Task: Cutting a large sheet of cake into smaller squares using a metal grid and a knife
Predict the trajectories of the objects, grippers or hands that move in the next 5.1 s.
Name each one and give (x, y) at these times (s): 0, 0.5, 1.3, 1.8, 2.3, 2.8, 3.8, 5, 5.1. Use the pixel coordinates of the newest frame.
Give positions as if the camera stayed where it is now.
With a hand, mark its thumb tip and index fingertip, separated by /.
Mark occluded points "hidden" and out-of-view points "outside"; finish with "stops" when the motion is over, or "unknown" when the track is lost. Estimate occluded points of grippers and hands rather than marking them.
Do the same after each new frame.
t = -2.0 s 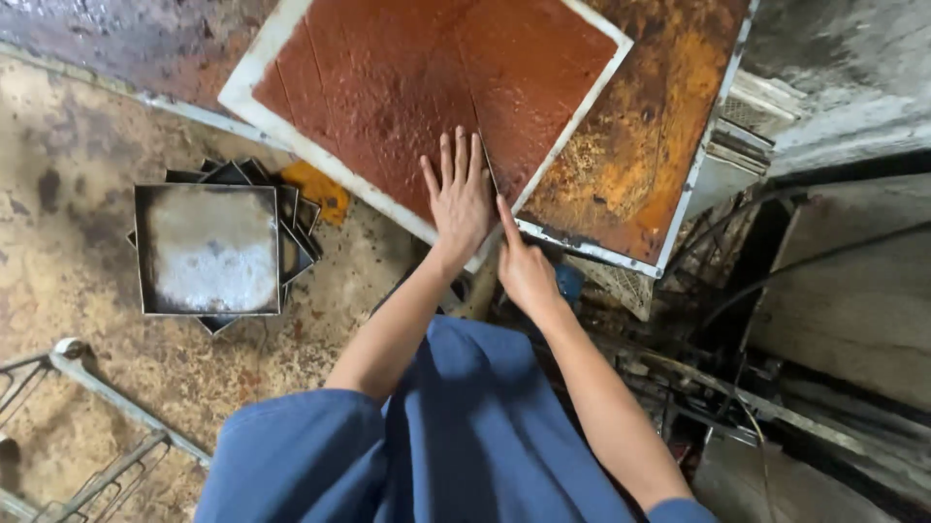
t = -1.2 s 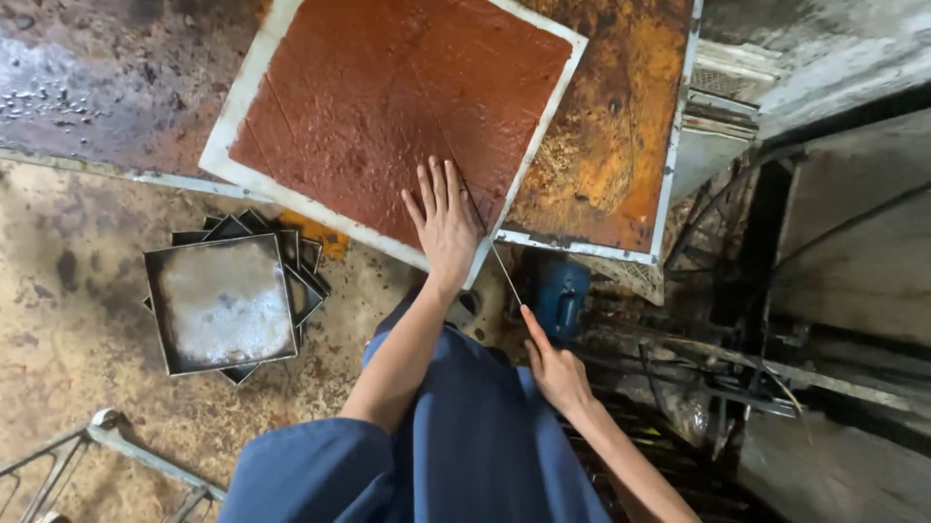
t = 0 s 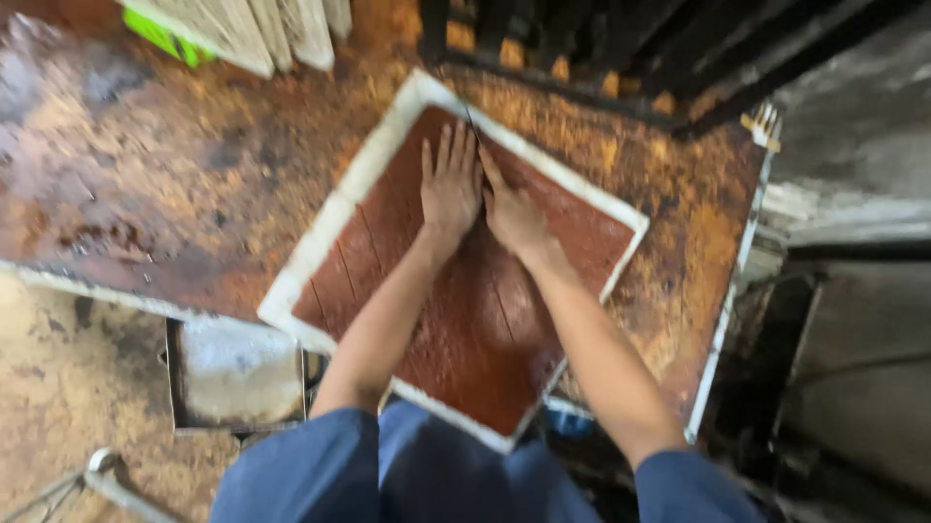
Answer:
long knife with black handle: (477, 142) (503, 205) (547, 329) (554, 355) (605, 413) (583, 292) (539, 191) (582, 324) (584, 319)
left hand: (481, 166)/(472, 133) (504, 232)/(490, 199) (535, 305)/(528, 275) (539, 323)/(531, 293) (542, 325)/(531, 297) (543, 319)/(534, 288) (522, 186)/(512, 154) (562, 293)/(557, 261) (559, 293)/(554, 260)
right hand: (484, 191)/(481, 148) (513, 255)/(511, 213) (552, 382)/(551, 340) (554, 399)/(558, 361) (590, 454)/(612, 410) (564, 344)/(584, 331) (546, 266)/(544, 219) (583, 382)/(585, 341) (582, 378)/(587, 336)

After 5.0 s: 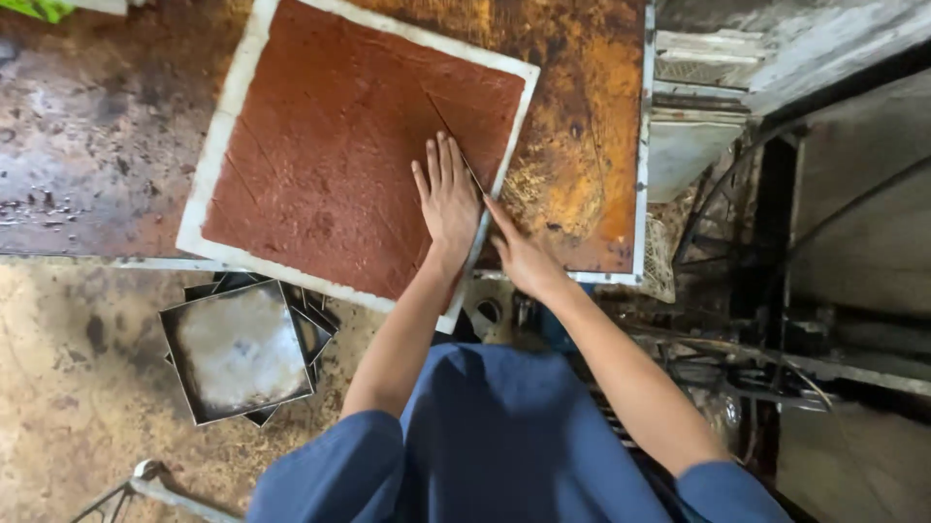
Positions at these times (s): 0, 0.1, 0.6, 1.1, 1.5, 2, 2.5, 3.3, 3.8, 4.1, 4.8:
long knife with black handle: (477, 185) (473, 175) (526, 194) (442, 62) (436, 49) (448, 63) (471, 95) (500, 118) (582, 182) (526, 102) (548, 143)
left hand: (468, 173)/(452, 139) (465, 173)/(448, 139) (461, 171)/(442, 143) (458, 102)/(438, 67) (454, 98)/(436, 60) (456, 94)/(439, 63) (475, 118)/(455, 85) (484, 132)/(468, 99) (519, 155)/(482, 96) (515, 116)/(491, 77) (516, 113)/(497, 79)
right hand: (496, 245)/(484, 201) (489, 238)/(479, 191) (511, 257)/(519, 228) (453, 141)/(457, 116) (455, 145)/(462, 99) (475, 141)/(496, 148) (479, 134)/(495, 133) (518, 203)/(537, 206) (582, 246)/(600, 251) (537, 182)/(555, 190) (565, 220)/(589, 209)

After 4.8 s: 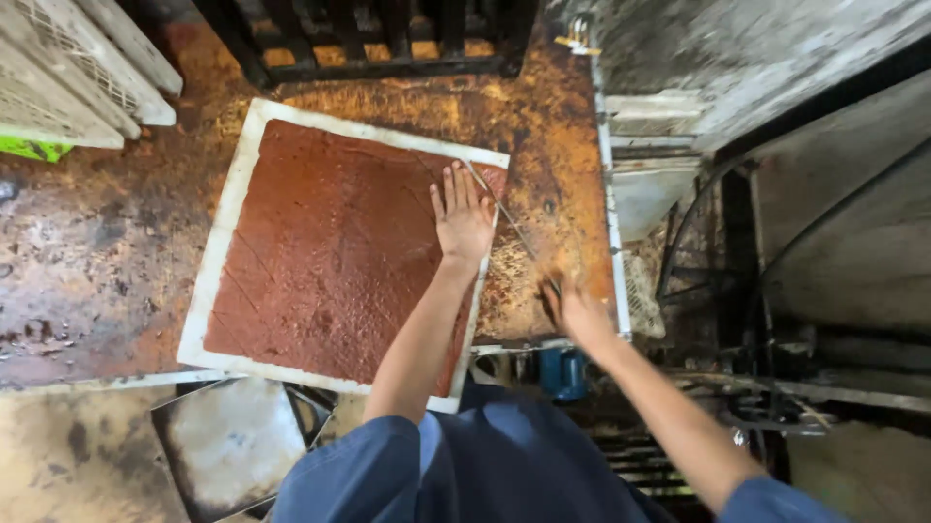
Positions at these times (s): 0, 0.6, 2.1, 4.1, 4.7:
long knife with black handle: (516, 232) (563, 275) (545, 227) stops
brown cake sheet: (354, 254) (340, 242) (385, 236) stops
white square cutting board: (349, 254) (334, 243) (383, 240) stops
left hand: (486, 199)/(466, 171) (493, 209)/(487, 176) (99, 410)/(121, 401) unknown
right hand: (541, 291)/(563, 278) (552, 349)/(583, 314) (391, 321)/(383, 313) outside outside

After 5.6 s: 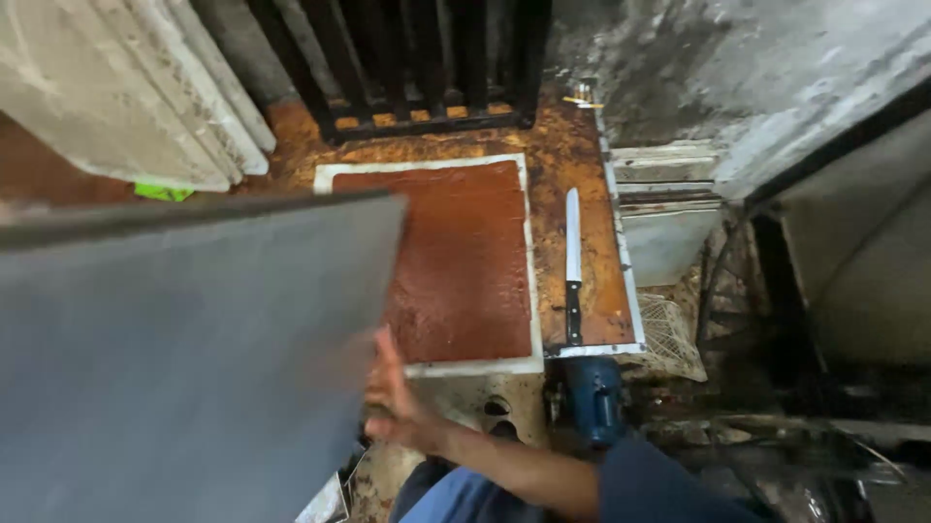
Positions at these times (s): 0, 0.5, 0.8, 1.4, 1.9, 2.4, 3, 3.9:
white square cutting board: (436, 266) (436, 266) (436, 266) (438, 266) (422, 252) (435, 230) (442, 280) (412, 21)
large square metal tray: (182, 363) (452, 229) (431, 259) (446, 259) (434, 253) (431, 208) (428, 155) (453, 265)
right hand: (375, 406)/(394, 332) (538, 264)/(568, 240) (501, 274)/(540, 259) (554, 337)/(560, 346) (522, 227)/(546, 230) (597, 205)/(595, 203) (554, 310)/(573, 312) (527, 310)/(557, 307)

